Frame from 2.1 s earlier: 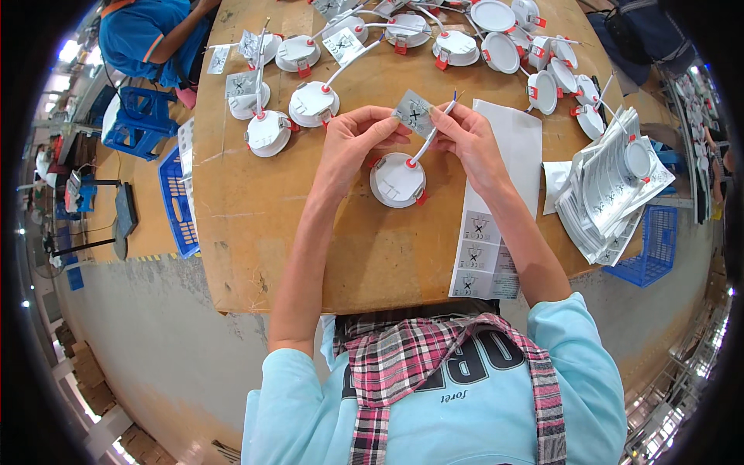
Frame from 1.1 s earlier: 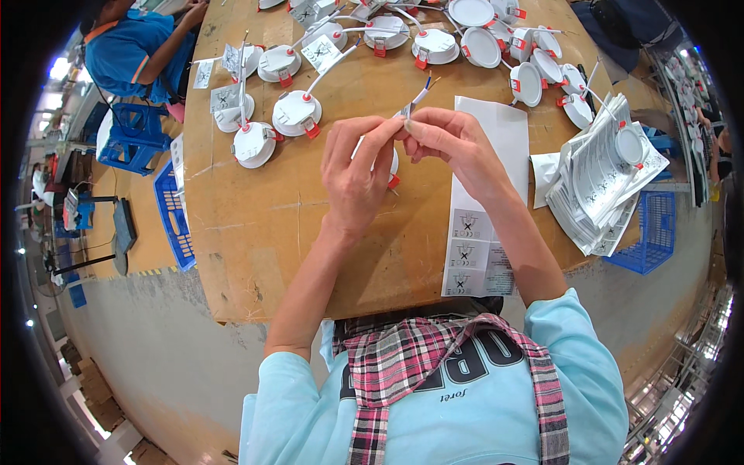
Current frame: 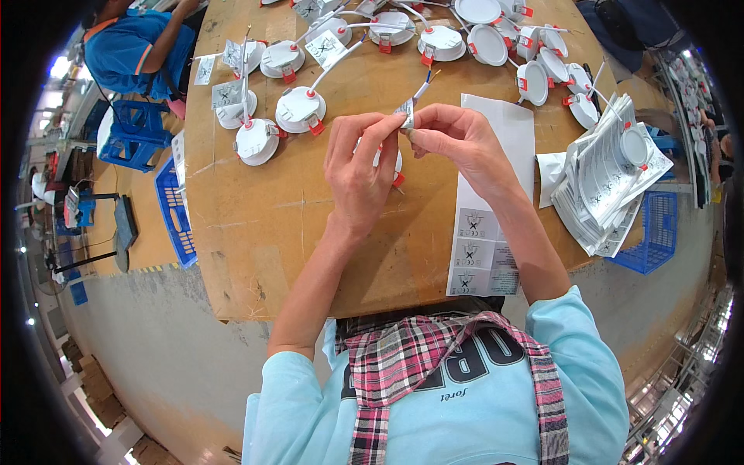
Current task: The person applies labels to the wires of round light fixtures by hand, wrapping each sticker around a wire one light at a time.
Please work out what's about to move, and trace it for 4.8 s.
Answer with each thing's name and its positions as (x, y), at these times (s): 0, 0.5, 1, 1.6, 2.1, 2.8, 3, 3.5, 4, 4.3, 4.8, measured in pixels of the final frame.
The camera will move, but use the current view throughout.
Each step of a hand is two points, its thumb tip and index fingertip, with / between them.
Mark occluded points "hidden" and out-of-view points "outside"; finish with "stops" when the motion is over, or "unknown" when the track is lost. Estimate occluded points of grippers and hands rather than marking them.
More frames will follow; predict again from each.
round white light fixture with wire: (384, 162) (387, 158) (388, 159) (391, 165) (389, 171) (398, 164) (396, 166) (405, 193) (426, 176) (425, 180) (432, 182)
silver printed label sticker: (405, 115) (416, 115) (419, 117) (421, 118) (419, 123) (422, 122) (436, 144) (368, 151) (395, 126) (400, 124) (407, 119)
left hand: (391, 131)/(400, 116) (396, 137)/(403, 117) (402, 131)/(407, 116) (401, 135)/(399, 127) (408, 132)/(406, 131) (415, 113)/(420, 92) (423, 101)/(428, 54) (368, 85)/(392, 96) (377, 54)/(412, 76) (380, 52)/(414, 76) (379, 59)/(435, 70)
right hand: (417, 134)/(407, 132) (426, 130)/(417, 127) (427, 128)/(418, 123) (428, 135)/(422, 130) (430, 137)/(421, 133) (440, 132)/(433, 128) (464, 144)/(447, 144) (417, 140)/(409, 135) (419, 130)/(409, 129) (415, 136)/(407, 128) (420, 126)/(411, 109)

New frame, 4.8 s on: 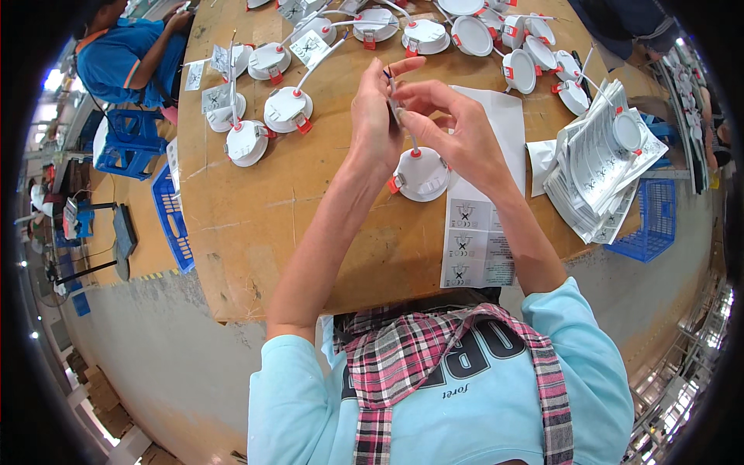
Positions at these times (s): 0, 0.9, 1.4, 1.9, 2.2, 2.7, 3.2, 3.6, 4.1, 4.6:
round white light fixture with wire: (421, 174) (404, 175) (381, 192) (385, 191) (385, 189) (387, 195) (394, 199) (393, 204) stops
silver printed label sticker: (394, 113) (405, 120) (405, 139) (409, 138) (408, 139) (412, 141) (420, 133) (420, 141) stops
left hand: (364, 55)/(420, 64) (412, 117)/(420, 110) (415, 136)/(413, 119) (403, 120)/(415, 119) (404, 122)/(409, 115) (407, 125)/(415, 120) (412, 138)/(411, 130) (410, 139)/(409, 136) stops
right hand: (406, 118)/(397, 102) (450, 116)/(435, 96) (431, 133)/(419, 138) (436, 133)/(424, 139) (436, 136)/(423, 140) (438, 140)/(427, 146) (434, 138)/(423, 141) stops

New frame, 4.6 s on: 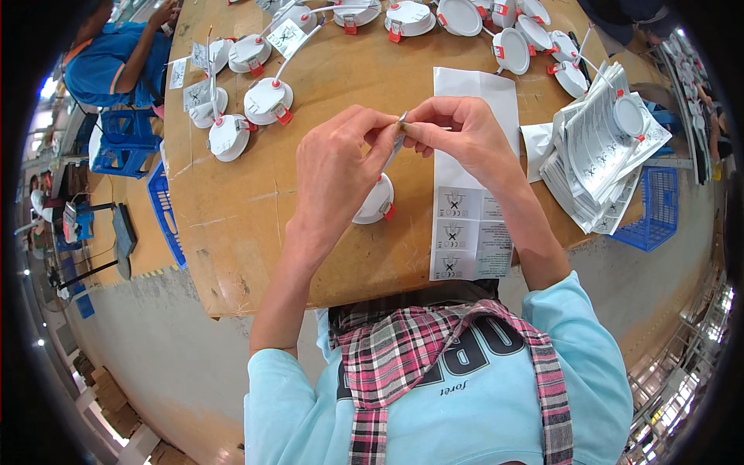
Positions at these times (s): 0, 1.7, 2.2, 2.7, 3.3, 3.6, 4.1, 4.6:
silver printed label sticker: (399, 133) (400, 138) (397, 145) (399, 142) (403, 141) (398, 140) (397, 149) (400, 146)
left hand: (392, 129)/(389, 127) (388, 136)/(386, 131) (385, 132)/(386, 133) (385, 137)/(383, 139) (392, 141)/(386, 140) (387, 139)/(384, 139) (388, 137)/(386, 137) (390, 142)/(389, 144)
right hand: (412, 128)/(403, 131) (408, 136)/(402, 137) (411, 136)/(401, 138) (410, 141)/(402, 140) (412, 141)/(405, 143) (412, 141)/(404, 142) stops

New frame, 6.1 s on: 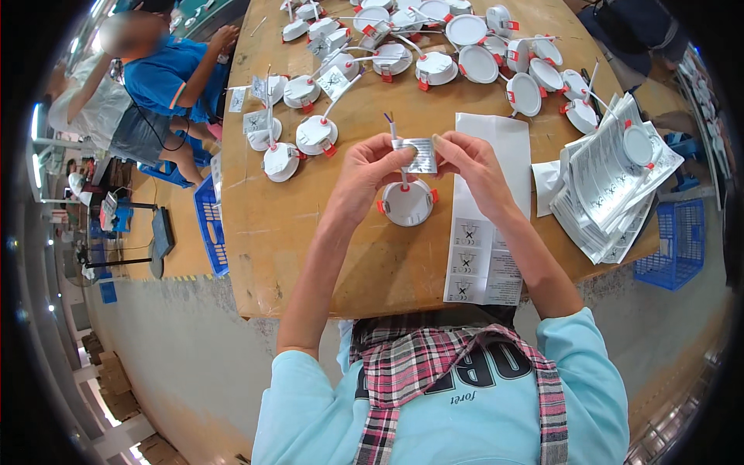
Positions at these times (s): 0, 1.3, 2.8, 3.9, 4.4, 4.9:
silver printed label sticker: (417, 156) (417, 139) (426, 149) (424, 162) stops
left hand: (409, 149)/(413, 150) (410, 162)/(410, 150) (415, 167)/(413, 162) (414, 163)/(410, 163) stops
right hand: (438, 144)/(434, 161) (432, 156)/(422, 158) (431, 167)/(428, 165) stops

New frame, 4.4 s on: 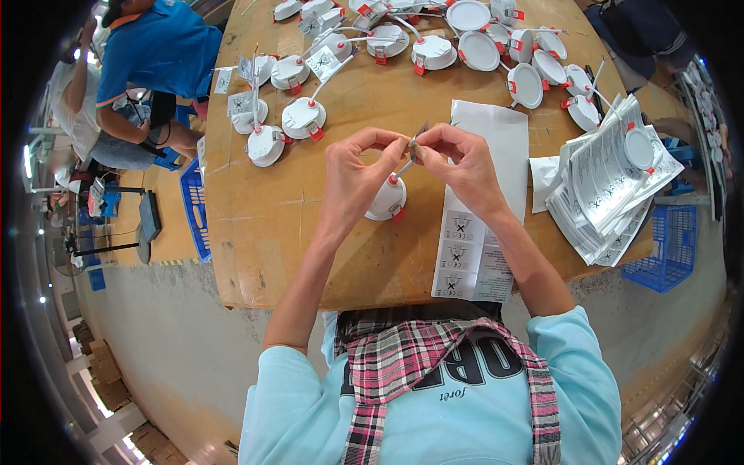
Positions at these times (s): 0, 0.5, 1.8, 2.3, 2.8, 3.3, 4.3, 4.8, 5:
round white light fixture with wire: (384, 196) (384, 197) (380, 193) (389, 206) (377, 185) (388, 182) (402, 188) stops
silver printed label sticker: (415, 143) (414, 144) (409, 137) (418, 147) (413, 125) (401, 125) (416, 119) stops
left hand: (400, 144)/(403, 144) (402, 144)/(402, 143) (399, 142)/(397, 137) (407, 151)/(402, 144) (374, 117)/(380, 107) (393, 126)/(404, 122) (408, 140)/(404, 138) (405, 139)/(403, 135) (402, 134)/(405, 136)
right hand: (421, 150)/(415, 147) (420, 151)/(414, 148) (417, 148)/(411, 142) (425, 154)/(425, 149) (421, 141)/(416, 136) (428, 142)/(418, 139) (426, 146)/(429, 138) (425, 148)/(423, 142) (425, 146)/(422, 141)

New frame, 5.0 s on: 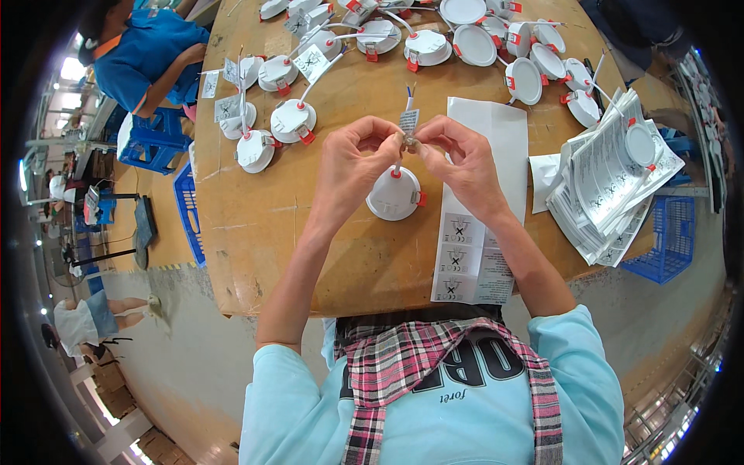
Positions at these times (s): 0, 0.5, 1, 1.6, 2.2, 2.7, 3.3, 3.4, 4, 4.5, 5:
round white light fixture with wire: (393, 193) (393, 197) (392, 192) (390, 208) (386, 206) (389, 208) (390, 207) (391, 206) (385, 209) (386, 211) (391, 209)
silver printed label sticker: (408, 124) (413, 125) (412, 123) (416, 130) (410, 140) (409, 136) (415, 140) (415, 140) (423, 131) (415, 144) (420, 140)
left hand: (396, 138)/(400, 139) (404, 144)/(398, 138) (400, 138)/(397, 132) (411, 143)/(407, 138) (400, 139)/(402, 143) (400, 137)/(402, 143) (398, 138)/(403, 144) (398, 136)/(403, 143) (420, 146)/(417, 136) (406, 144)/(404, 144) (416, 144)/(408, 139)
right hand: (421, 150)/(417, 144) (419, 148)/(417, 142) (415, 148)/(413, 140) (422, 144)/(420, 149) (419, 149)/(417, 144) (418, 151)/(417, 148) (419, 152)/(422, 155) (419, 151)/(423, 155) (423, 145)/(428, 155) (422, 149)/(424, 155) (417, 145)/(423, 148)

